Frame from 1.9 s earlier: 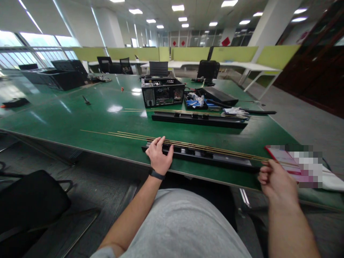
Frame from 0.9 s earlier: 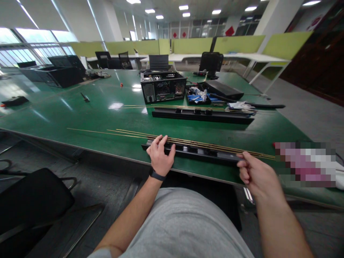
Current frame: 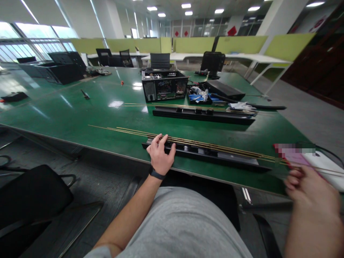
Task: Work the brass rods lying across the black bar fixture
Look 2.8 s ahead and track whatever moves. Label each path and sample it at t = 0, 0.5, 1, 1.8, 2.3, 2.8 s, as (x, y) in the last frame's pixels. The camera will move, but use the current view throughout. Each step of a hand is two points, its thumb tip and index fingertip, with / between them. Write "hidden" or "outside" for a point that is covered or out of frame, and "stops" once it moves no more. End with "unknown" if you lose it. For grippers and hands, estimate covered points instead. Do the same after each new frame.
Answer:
long thin brass rod: (211, 148) (205, 147) (199, 146) (182, 143) hidden hidden

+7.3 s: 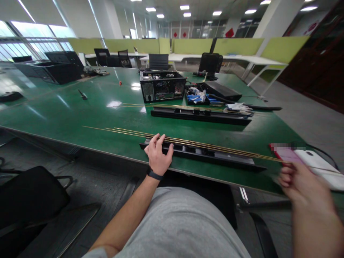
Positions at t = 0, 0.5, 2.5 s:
long thin brass rod: (205, 148) (184, 145) (197, 145)
right hand: (284, 163)/(287, 164) (265, 158)/(262, 160) (273, 158)/(274, 163)

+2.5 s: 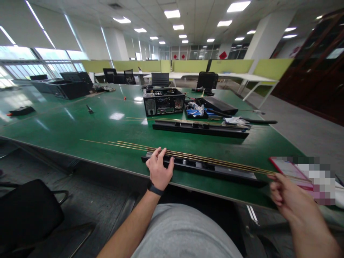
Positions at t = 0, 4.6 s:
long thin brass rod: (197, 158) (181, 157)
right hand: (271, 173)/(273, 178) (246, 164)/(246, 171)

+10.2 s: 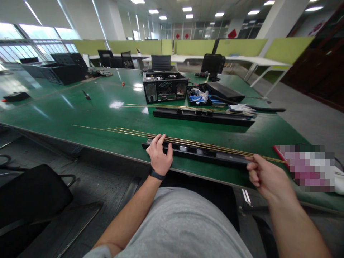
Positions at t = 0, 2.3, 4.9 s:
long thin brass rod: (183, 143) (191, 145) hidden
right hand: (251, 153)/(250, 159) (264, 157)/(264, 161) unknown

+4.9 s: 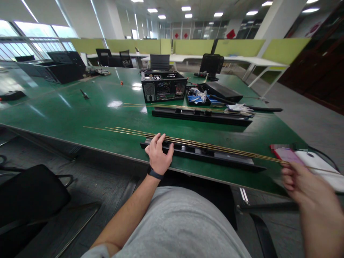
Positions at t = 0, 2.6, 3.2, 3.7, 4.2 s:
long thin brass rod: hidden hidden hidden (175, 142) (164, 140)

